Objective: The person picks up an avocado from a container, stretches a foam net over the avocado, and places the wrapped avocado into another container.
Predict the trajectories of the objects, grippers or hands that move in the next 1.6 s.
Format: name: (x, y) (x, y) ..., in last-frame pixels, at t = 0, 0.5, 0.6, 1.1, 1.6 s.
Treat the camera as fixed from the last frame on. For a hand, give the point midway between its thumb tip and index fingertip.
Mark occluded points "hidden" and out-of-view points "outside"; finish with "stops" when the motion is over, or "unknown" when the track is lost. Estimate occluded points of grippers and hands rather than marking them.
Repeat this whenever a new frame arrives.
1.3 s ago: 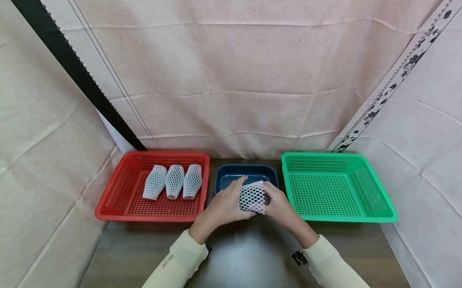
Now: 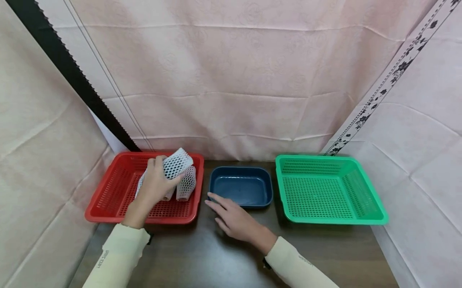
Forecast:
avocado wrapped in white foam net: (175, 165) (149, 159) (144, 160) (132, 163) (132, 169)
left hand: (172, 166) (147, 162) (141, 162) (126, 165) (125, 170)
right hand: (208, 211) (194, 219) stops

